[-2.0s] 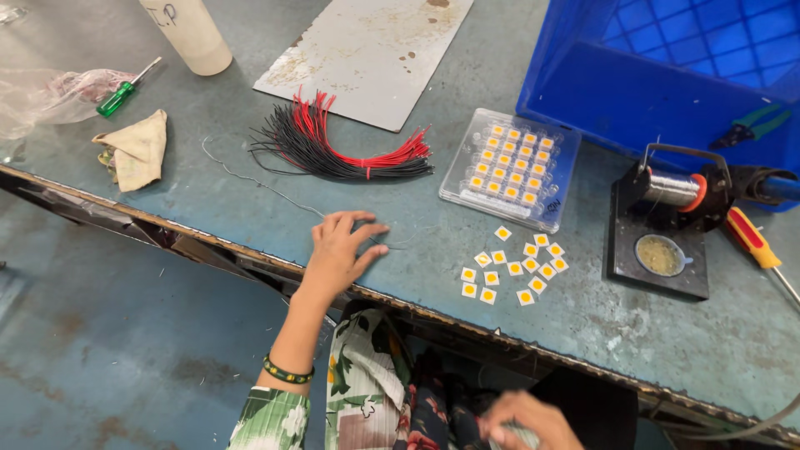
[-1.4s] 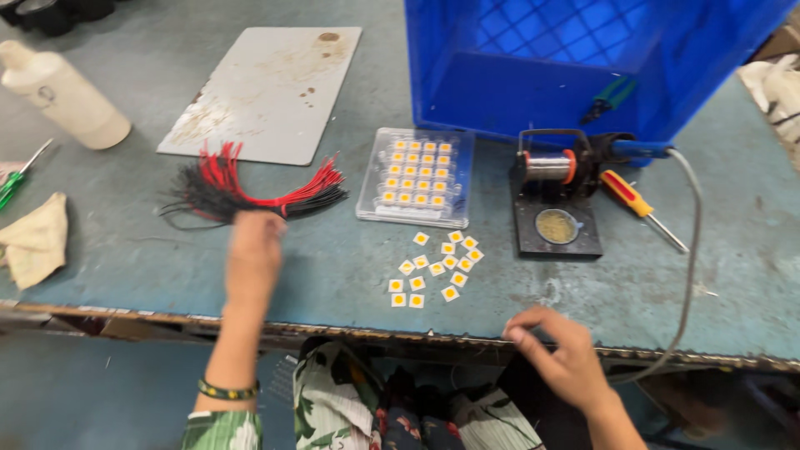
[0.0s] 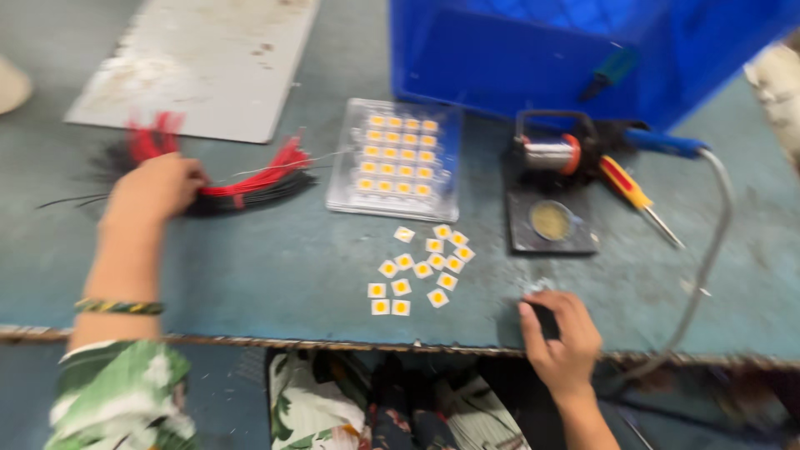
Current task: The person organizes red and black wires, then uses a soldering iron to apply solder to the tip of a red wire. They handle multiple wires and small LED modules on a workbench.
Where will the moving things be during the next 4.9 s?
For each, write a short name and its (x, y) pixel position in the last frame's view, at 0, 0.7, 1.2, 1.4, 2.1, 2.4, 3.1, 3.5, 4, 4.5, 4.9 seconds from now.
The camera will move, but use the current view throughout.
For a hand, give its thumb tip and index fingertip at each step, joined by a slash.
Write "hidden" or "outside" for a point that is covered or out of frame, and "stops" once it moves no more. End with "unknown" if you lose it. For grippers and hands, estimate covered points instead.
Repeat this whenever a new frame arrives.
thin silver solder wire: (256, 171) (412, 51) (324, 106) stops
tied black wire bundle: (212, 202) (212, 202) (212, 202) (186, 207) outside (254, 347) (442, 356) (426, 360) (437, 359) (394, 374) (415, 414)
loose bunch of black wires: hidden hidden hidden hidden hidden hidden (477, 321) (466, 338) (481, 334) (482, 351) (623, 401)
left hand: (199, 183)/(206, 180) (312, 15)/(316, 15) (284, 154)/(261, 128) (278, 200)/(252, 168) outside (296, 259)/(325, 267) (441, 345)/(451, 333) (425, 340)/(436, 339) (447, 346)/(442, 336) (404, 346)/(416, 339) (423, 390)/(421, 362)
right hand: (528, 306)/(535, 299) (531, 303)/(539, 298) (533, 294)/(540, 291) (530, 290)/(536, 288) (538, 285)/(544, 286) (532, 299)/(534, 293) (464, 329)/(452, 326) (463, 340)/(455, 331) (480, 334)/(468, 329) (515, 335)/(491, 351) (798, 344)/(768, 377)

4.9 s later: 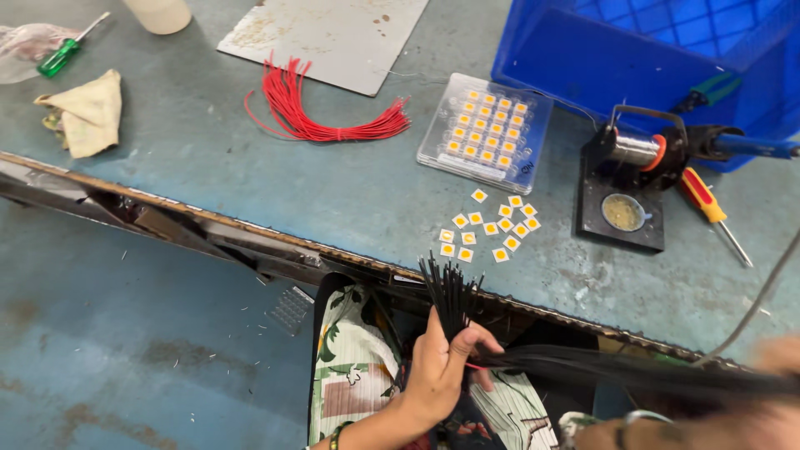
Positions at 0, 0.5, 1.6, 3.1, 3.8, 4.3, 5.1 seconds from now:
tied black wire bundle: (458, 335) outside hidden hidden hidden hidden hidden
loose bunch of black wires: (650, 378) (655, 421) (458, 399) (472, 383) (445, 387) (434, 384) (474, 360)
left hand: (460, 332)/(458, 314) (276, 6)/outside (524, 359)/(552, 365) (474, 357)/(489, 361) (452, 335)/(498, 304) (446, 401)/(449, 383) (451, 341)/(462, 334)
right hand: outside outside (452, 404)/(443, 426) (453, 391)/(468, 402) (432, 400)/(452, 412) (426, 419)/(422, 402) (489, 361)/(476, 353)

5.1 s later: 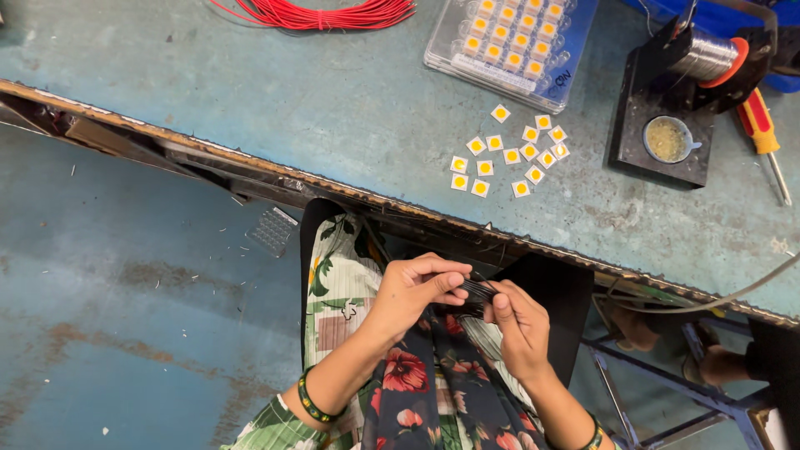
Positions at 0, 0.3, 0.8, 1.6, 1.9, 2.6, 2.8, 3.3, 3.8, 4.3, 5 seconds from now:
loose bunch of black wires: (478, 294) (469, 293) (482, 281) (756, 296) (737, 294) (744, 280) (748, 280) (703, 297) (706, 294) (728, 270) (718, 282)
left hand: (455, 275)/(466, 267) (458, 282)/(469, 261) (464, 267)/(475, 261) (437, 252)/(444, 247) stops
right hand: (494, 295)/(479, 285) (483, 296)/(463, 293) (481, 291)/(485, 266) (722, 173)/(720, 155) (691, 145)/(691, 140) (692, 139)/(687, 133) (699, 135)/(703, 127) (680, 149)/(685, 137) (688, 146)/(695, 135) (699, 134)/(706, 141) (677, 151)/(692, 144)

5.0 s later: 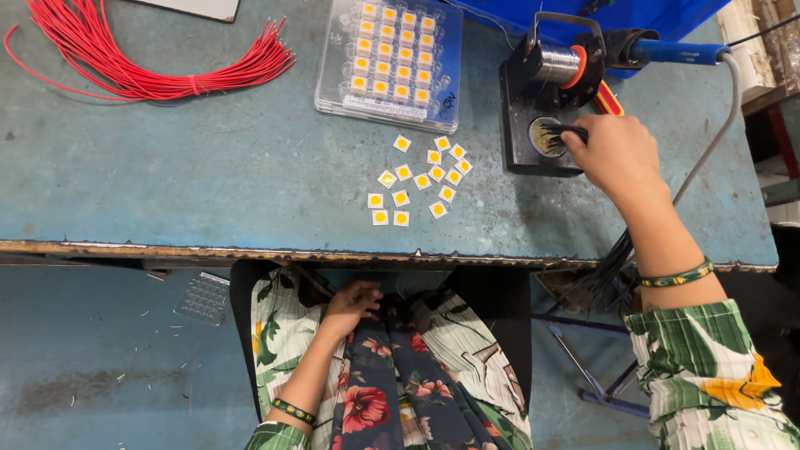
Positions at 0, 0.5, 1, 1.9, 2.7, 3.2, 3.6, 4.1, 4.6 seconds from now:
loose bunch of black wires: (626, 240) (644, 228) (642, 220) (627, 221) (457, 301) (370, 264) (167, 140) (211, 163) (209, 163)
left hand: (386, 280)/(390, 272) (387, 281)/(391, 271) (388, 281)/(392, 270) (335, 254)/(325, 229) (272, 276)/(311, 243) (378, 262)/(374, 250) (253, 152)/(234, 138) (235, 170)/(223, 126) (335, 245)/(330, 233)
right hand: (564, 137)/(574, 128) (597, 117)/(605, 113) (577, 123)/(583, 142) (617, 118)/(599, 137) (500, 194)/(473, 212) (460, 218)/(429, 202) (446, 242)/(435, 226) (477, 212)/(471, 200) (473, 208)/(471, 196)

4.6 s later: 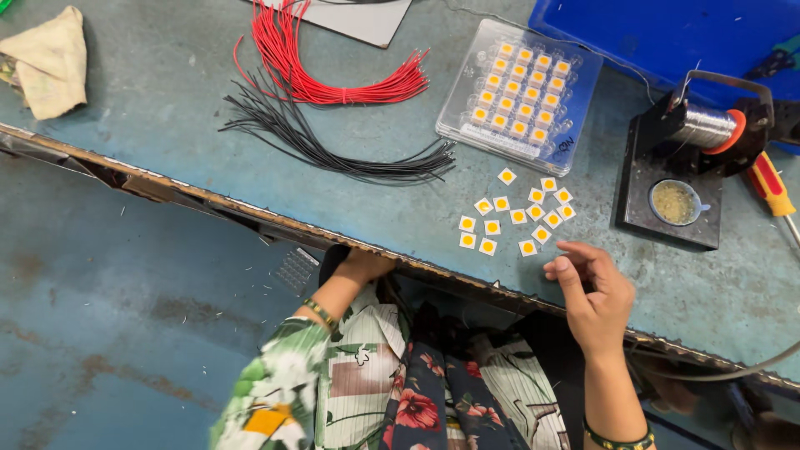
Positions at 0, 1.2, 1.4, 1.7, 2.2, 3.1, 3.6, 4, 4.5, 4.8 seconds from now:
tied red wire bundle: (325, 94) (329, 83) outside (245, 83) (39, 299) (456, 321) (449, 330) (447, 320) (459, 326) (456, 328)
loose bunch of red wires: hidden hidden hidden hidden hidden hidden hidden hidden (422, 275) (441, 280)
left hand: (414, 257)/(412, 245) (384, 90)/(377, 63) outside unknown
right hand: (562, 259)/(563, 246) (569, 258)/(567, 251) (568, 259)/(567, 252) (569, 260)/(568, 253) (569, 264)/(567, 259) (462, 345)/(467, 318) (470, 317)/(472, 312) (457, 314)/(458, 296) (496, 307)/(479, 304) (451, 317)/(455, 288)

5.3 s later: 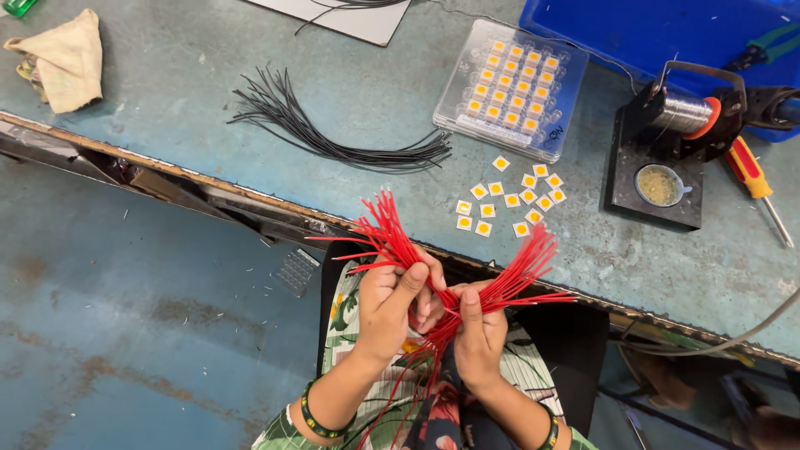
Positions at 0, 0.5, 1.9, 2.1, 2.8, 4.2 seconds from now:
tied red wire bundle: (462, 310) (451, 314) hidden (350, 17) stops
loose bunch of red wires: (405, 254) (355, 256) (57, 345) (85, 310) (487, 304) (509, 306)
left hand: (419, 270)/(432, 275) (352, 255)/(367, 250) outside/(29, 355) (59, 314)/(95, 301) (492, 325)/(483, 338) (414, 278)/(429, 262)
right hand: (473, 297)/(458, 295) (447, 304)/(433, 309) unknown

